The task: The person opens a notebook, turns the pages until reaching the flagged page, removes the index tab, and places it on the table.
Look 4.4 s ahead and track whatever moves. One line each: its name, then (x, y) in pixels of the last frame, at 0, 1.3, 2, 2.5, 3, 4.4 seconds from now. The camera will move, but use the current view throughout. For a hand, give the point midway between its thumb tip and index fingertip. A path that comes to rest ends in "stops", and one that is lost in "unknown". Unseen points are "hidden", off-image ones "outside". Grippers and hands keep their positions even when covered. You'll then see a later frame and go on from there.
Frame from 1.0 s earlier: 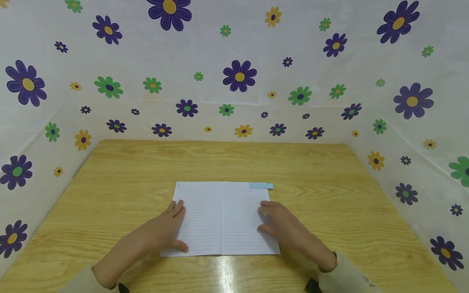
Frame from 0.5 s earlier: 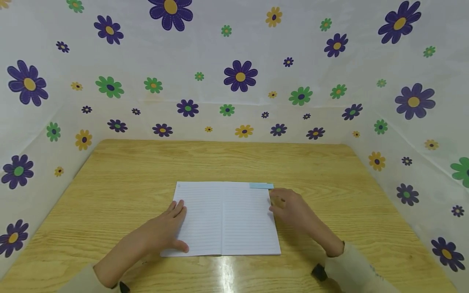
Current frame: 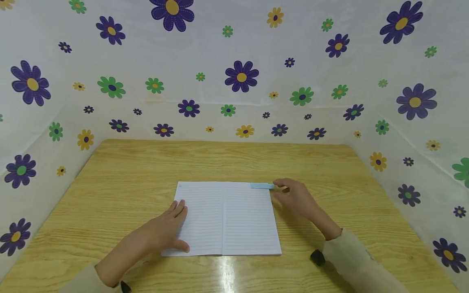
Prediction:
light blue index tab: (262, 186) (263, 186) (262, 185) (262, 184) (262, 183) (274, 174)
right hand: (274, 188) (269, 184) (269, 183) (268, 182) (268, 181) (281, 176)

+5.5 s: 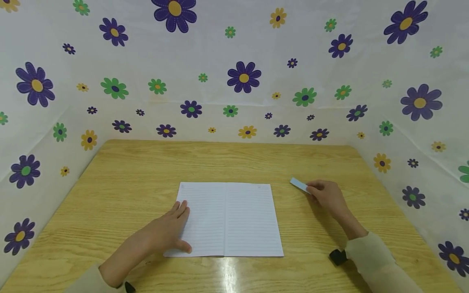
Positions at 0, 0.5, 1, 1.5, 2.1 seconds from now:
left hand: (194, 227) (194, 227) (194, 227) (194, 227) (193, 216)

